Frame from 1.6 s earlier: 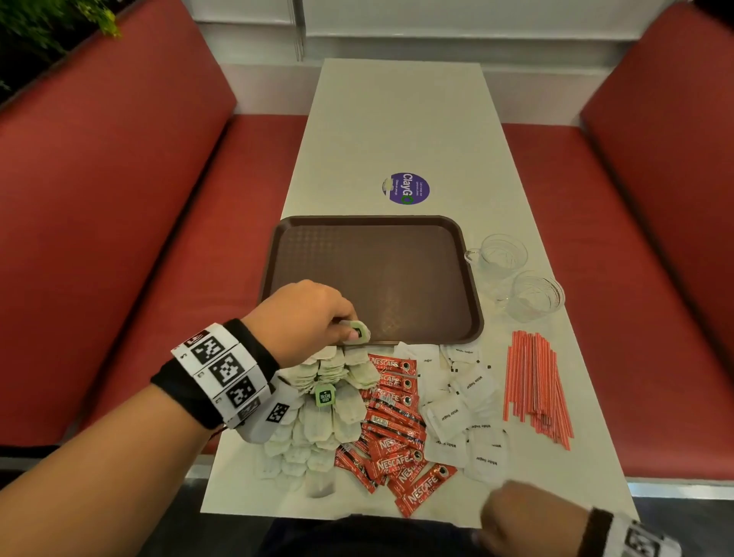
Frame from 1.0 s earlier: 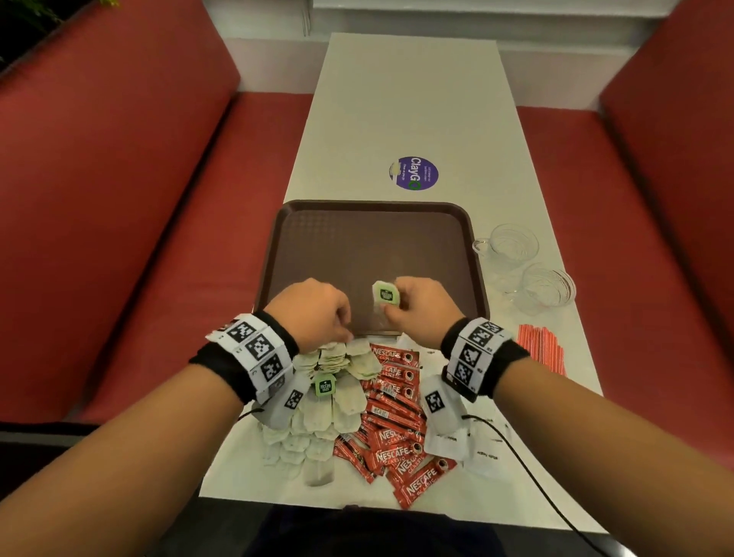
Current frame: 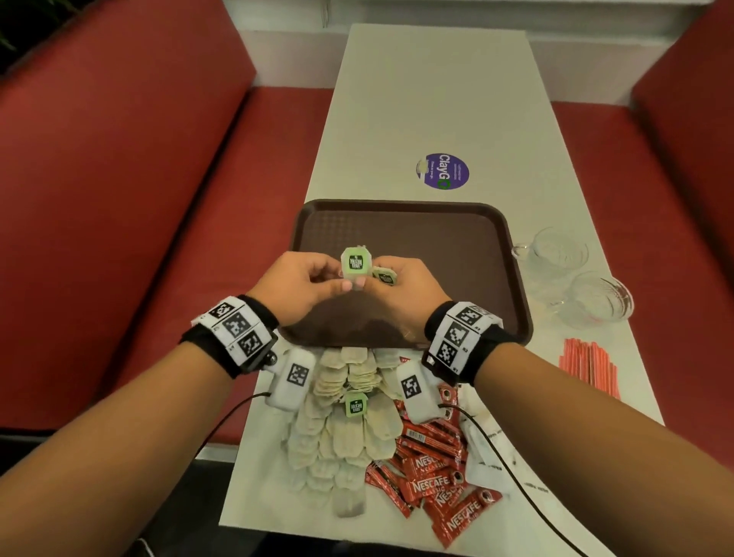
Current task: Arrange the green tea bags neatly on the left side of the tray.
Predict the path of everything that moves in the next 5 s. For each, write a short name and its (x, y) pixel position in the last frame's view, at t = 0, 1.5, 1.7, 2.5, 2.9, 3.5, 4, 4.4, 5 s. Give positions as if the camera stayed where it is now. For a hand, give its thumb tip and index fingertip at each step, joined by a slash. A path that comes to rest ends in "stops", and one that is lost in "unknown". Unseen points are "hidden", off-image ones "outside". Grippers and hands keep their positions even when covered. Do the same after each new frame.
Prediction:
white tea bag with green tag: (385, 276) (388, 262) (377, 261) (315, 221) stops
white tea bag with green tag: (356, 263) (317, 205) stops
white tea bag with green tag: hidden hidden hidden hidden hidden (354, 354) (362, 353) (364, 313) (311, 229)
white tea bag with green tag: hidden hidden hidden hidden hidden (386, 355) (390, 339) (387, 305) (368, 270)
left hand: (354, 285)/(351, 279) (377, 259)/(374, 255) (372, 260)/(371, 257) (314, 231)/(301, 224) (319, 213)/(319, 216) (361, 264)/(363, 258) (357, 352)/(359, 350) (358, 303)/(362, 302) (301, 234)/(300, 232)
right hand: (355, 280)/(359, 281) (374, 271)/(378, 274) (362, 276)/(368, 275) (401, 347)/(398, 343) (399, 349)/(398, 344) (387, 352)/(381, 345) (387, 348)/(397, 349) (369, 322)/(372, 311) (363, 279)/(367, 271)

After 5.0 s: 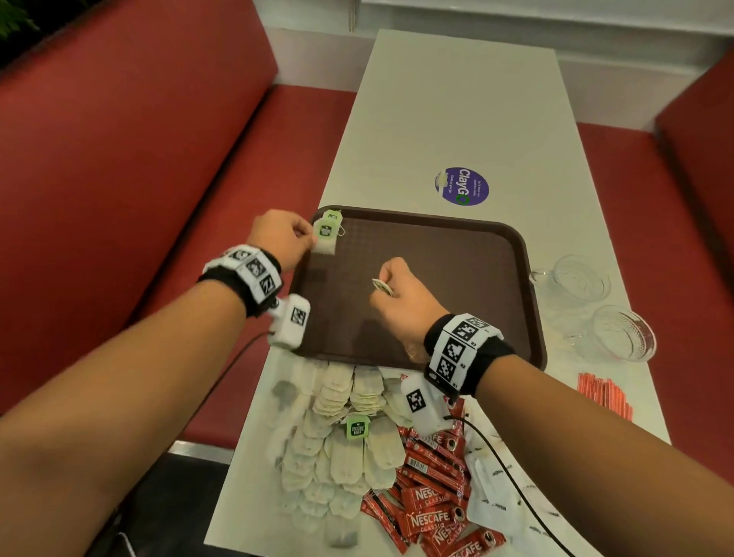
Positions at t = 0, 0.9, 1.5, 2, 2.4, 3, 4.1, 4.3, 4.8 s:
white tea bag with green tag: (382, 286) (376, 276) (367, 255) (321, 241) stops
white tea bag with green tag: hidden hidden hidden hidden hidden hidden (343, 301) (350, 293) (311, 258)
white tea bag with green tag: hidden hidden hidden (368, 377) (366, 384) (371, 340) (377, 301) (377, 299) (386, 283)
left hand: (314, 241)/(313, 239) (328, 244)/(332, 241) (363, 249)/(366, 248) (324, 234)/(315, 230) (326, 246)/(320, 239) (298, 364)/(297, 352) (352, 302)/(346, 304) (353, 291)/(353, 285) (315, 250)/(312, 244)
right hand: (375, 294)/(380, 286) (367, 278)/(374, 281) (366, 278)/(373, 275) (387, 400)/(366, 380) (373, 388)/(366, 383) (372, 350)/(382, 346) (349, 309)/(350, 304) (347, 305)/(355, 310) (378, 289)/(385, 286)

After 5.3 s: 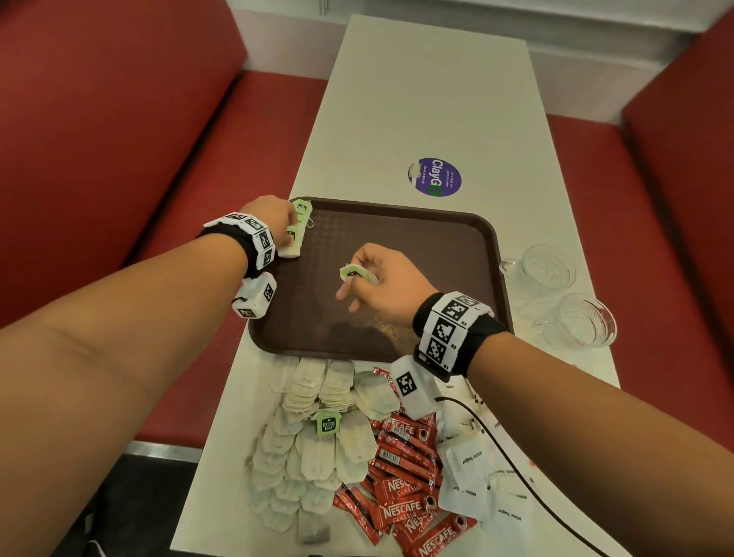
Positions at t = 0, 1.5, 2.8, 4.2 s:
white tea bag with green tag: (357, 273) (285, 249) (283, 242) (283, 242)
white tea bag with green tag: hidden hidden (336, 381) (280, 258)
white tea bag with green tag: hidden hidden (370, 356) (355, 303)
left hand: (289, 239)/(291, 222) (282, 251)/(270, 247) (342, 386)/(350, 367) (275, 256)/(270, 247)
right hand: (354, 279)/(353, 278) (369, 388)/(367, 374) (372, 358)/(360, 349) (350, 310)/(353, 311)

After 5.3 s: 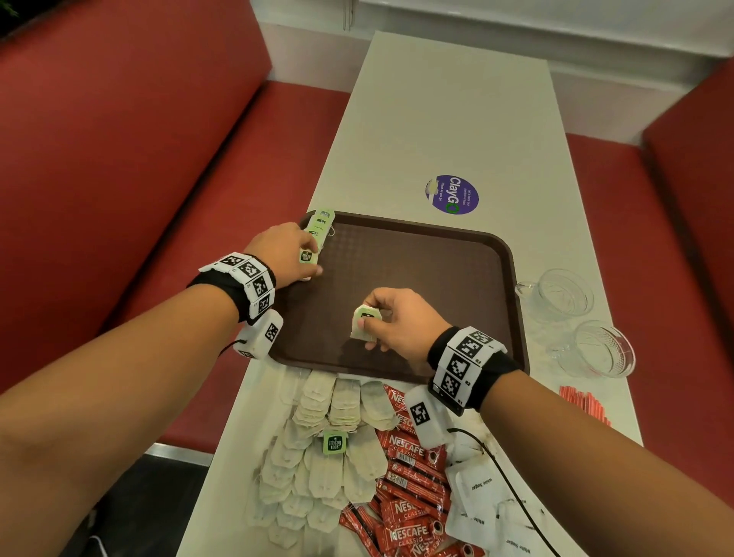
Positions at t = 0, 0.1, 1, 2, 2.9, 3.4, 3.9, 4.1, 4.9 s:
white tea bag with green tag: (366, 322) (365, 315) (348, 325) (308, 277) (300, 277) stops
white tea bag with green tag: hidden hidden hidden hidden (346, 400) (352, 401) (349, 360) (340, 340) (297, 283)
white tea bag with green tag: hidden hidden hidden hidden (381, 415) (393, 395) (373, 369) (369, 354) (377, 332)
left hand: (323, 270)/(317, 257) (348, 267)/(341, 266) (353, 315)/(350, 313) (321, 272)/(306, 261) (353, 405)/(356, 386) (357, 399)/(358, 392) (349, 350)/(351, 354) (343, 345)/(344, 335) (285, 276)/(289, 272)
right hand: (361, 320)/(362, 319) (359, 312)/(362, 312) (345, 319)/(354, 325) (393, 378)/(386, 376) (383, 419)/(370, 403) (382, 381)/(394, 385) (343, 358)/(352, 361) (338, 343)/(347, 351) (371, 331)/(371, 331)

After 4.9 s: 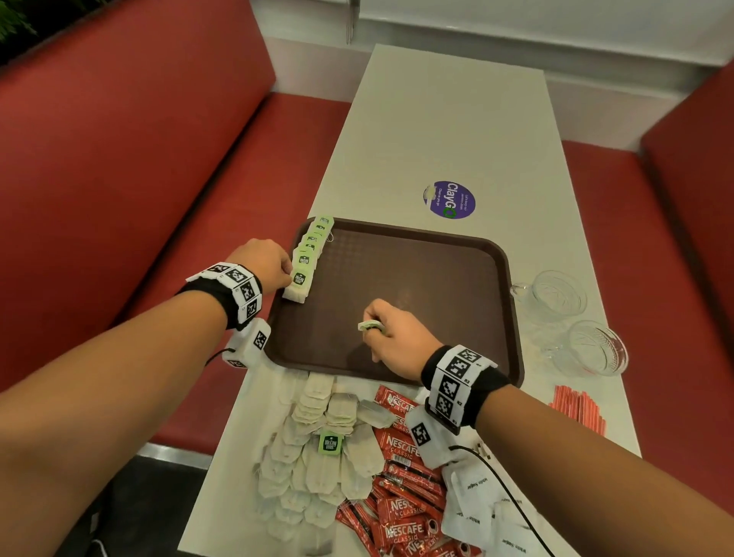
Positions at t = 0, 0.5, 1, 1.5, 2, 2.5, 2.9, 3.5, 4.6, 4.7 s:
white tea bag with green tag: (370, 326) (371, 316) (355, 300) (289, 296) (296, 293) stops
white tea bag with green tag: hidden hidden hidden hidden hidden hidden (344, 387) (345, 333) (293, 299) (294, 299)
white tea bag with green tag: (375, 415) (375, 415) (375, 415) (375, 415) (369, 406) (374, 372) (383, 359) (376, 338) (379, 330) (377, 329)
left hand: (286, 278)/(290, 274) (319, 276)/(300, 269) (342, 322)/(347, 305) (290, 306)/(278, 290) (297, 294)/(280, 280) (311, 308)/(312, 295) (348, 398)/(349, 384) (347, 343)/(350, 332) (295, 313)/(293, 294) (296, 310)/(297, 291)
right hand: (368, 330)/(368, 330) (366, 321)/(365, 321) (353, 303)/(349, 299) (362, 406)/(356, 385) (384, 409)/(377, 407) (378, 376)/(369, 371) (382, 368)/(394, 369) (351, 342)/(354, 344) (371, 331)/(379, 337) (369, 333)/(375, 338)

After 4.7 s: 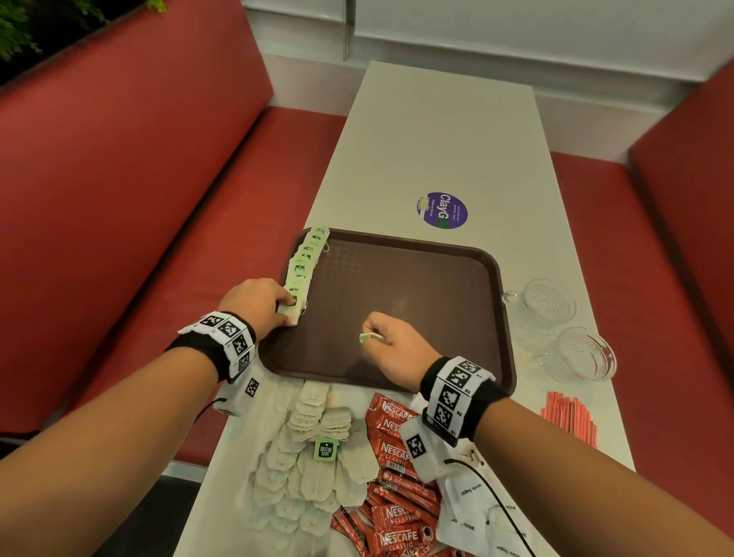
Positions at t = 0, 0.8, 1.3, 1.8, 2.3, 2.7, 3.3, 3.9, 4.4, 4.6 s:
white tea bag with green tag: (370, 336) (332, 316) (287, 313) (292, 313) (285, 320) (285, 320) (285, 320) hidden hidden hidden
white tea bag with green tag: hidden hidden hidden hidden hidden (312, 407) (330, 373) (286, 324) (287, 328) (288, 333)
white tea bag with green tag: hidden hidden (334, 424) (334, 417) (333, 410) (332, 394) (358, 362) (354, 342) (351, 342) (343, 345)
left hand: (292, 319)/(293, 300) (321, 307)/(323, 307) (285, 298)/(288, 298) (299, 322)/(288, 305) (308, 382)/(313, 374) (312, 400)/(316, 390) (322, 363)/(327, 366) (278, 318)/(283, 315) (282, 321)/(286, 309) (299, 324)/(286, 313)
right hand: (364, 340)/(369, 345) (336, 369)/(338, 342) (346, 425)/(334, 416) (348, 418)/(333, 415) (345, 405)/(346, 399) (339, 399)/(348, 397) (337, 378)/(336, 370) (344, 358)/(347, 340) (347, 347)/(355, 351) (344, 351)/(351, 352)

